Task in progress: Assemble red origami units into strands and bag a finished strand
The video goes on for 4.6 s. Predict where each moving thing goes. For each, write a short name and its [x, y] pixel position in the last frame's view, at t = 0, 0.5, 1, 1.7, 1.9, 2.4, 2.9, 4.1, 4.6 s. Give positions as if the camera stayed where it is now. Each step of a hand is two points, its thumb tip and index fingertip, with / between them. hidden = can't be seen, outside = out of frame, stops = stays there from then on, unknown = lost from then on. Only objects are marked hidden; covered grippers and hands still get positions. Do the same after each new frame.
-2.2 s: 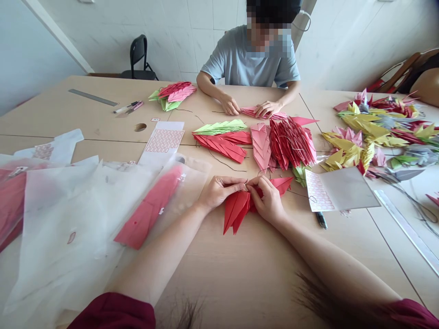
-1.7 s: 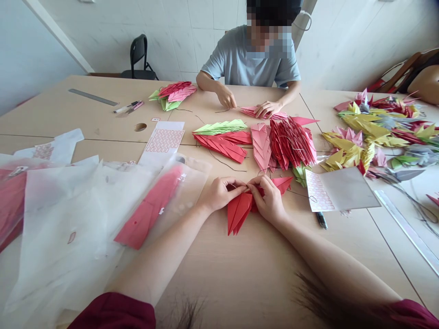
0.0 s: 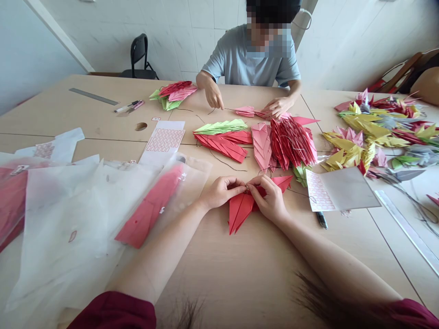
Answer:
left hand: [248, 189]/[248, 190] [247, 192]/[251, 181] [248, 191]/[249, 181] [249, 187]/[250, 187] [247, 185]/[248, 186] [246, 184]/[245, 186] [247, 187]/[247, 190] [246, 186]/[245, 191] [246, 185]/[244, 191]

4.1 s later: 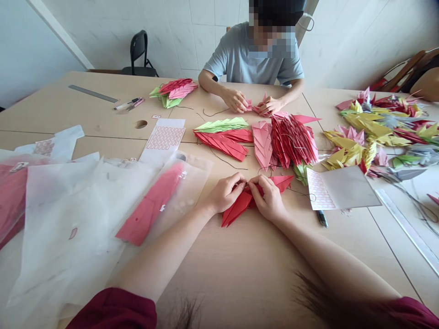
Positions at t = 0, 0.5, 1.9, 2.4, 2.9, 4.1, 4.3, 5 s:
small bunch of red origami units: [236, 207] [236, 207] [236, 207] [236, 207] [238, 205] [239, 203] [237, 203] [240, 199]
right hand: [252, 185]/[250, 189] [251, 186]/[251, 189] [252, 186]/[252, 188] [254, 186]/[253, 188] [255, 186]/[255, 188] [257, 184]/[256, 187] [259, 183]/[259, 185] [251, 188]/[248, 172]

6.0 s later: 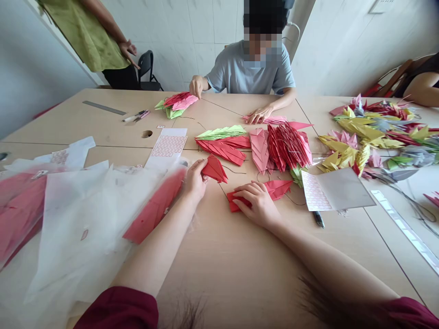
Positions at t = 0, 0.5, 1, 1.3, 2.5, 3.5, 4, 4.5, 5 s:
small bunch of red origami units: [214, 169] [223, 171] [219, 170] [215, 172] [245, 184] [244, 187] [245, 187] stops
left hand: [209, 161]/[204, 167] [217, 164]/[214, 169] [212, 162]/[209, 169] [208, 161]/[204, 168] [243, 186]/[245, 182] [246, 192]/[243, 193] [244, 189]/[238, 194] [242, 189]/[244, 190] [244, 188]/[241, 191]
right hand: [237, 201]/[234, 197] [237, 203]/[227, 200] [238, 206]/[226, 198] [245, 198]/[231, 195] [255, 183]/[251, 182] [250, 188]/[247, 189] [251, 187]/[252, 186] [253, 188]/[250, 188] [258, 185]/[255, 187]

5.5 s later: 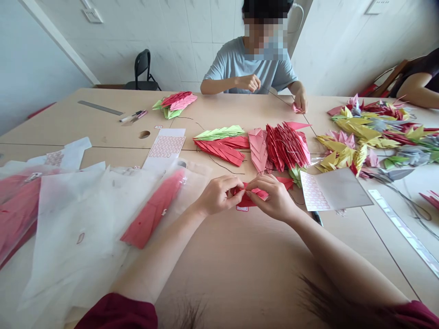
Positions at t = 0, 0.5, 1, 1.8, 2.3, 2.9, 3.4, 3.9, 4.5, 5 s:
small bunch of red origami units: [247, 193] [241, 189] [238, 187] [236, 179] [237, 180] [239, 183] [237, 178] [241, 179] [243, 184] [245, 184]
left hand: [243, 192]/[242, 194] [230, 177]/[226, 183] [229, 177]/[229, 177] [232, 183]/[233, 179] [233, 183]/[233, 179] [230, 183]/[233, 179] [232, 183]/[234, 179] [235, 184]/[236, 183] [236, 187]/[237, 191] [239, 189]/[238, 188]
right hand: [250, 192]/[247, 194] [248, 190]/[246, 188] [248, 190]/[246, 178] unknown

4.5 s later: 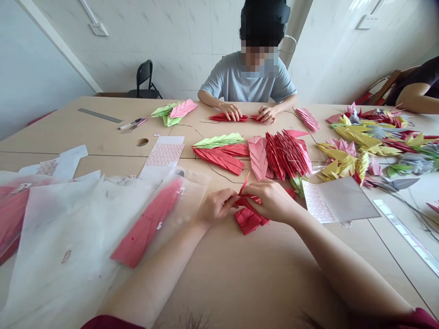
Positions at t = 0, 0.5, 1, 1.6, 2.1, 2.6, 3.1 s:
left hand: [237, 199]/[238, 202] [240, 201]/[239, 200] [238, 199]/[238, 199] [241, 205]/[237, 206] [244, 205]/[239, 209] [242, 204]/[240, 204] [236, 200]/[237, 204]

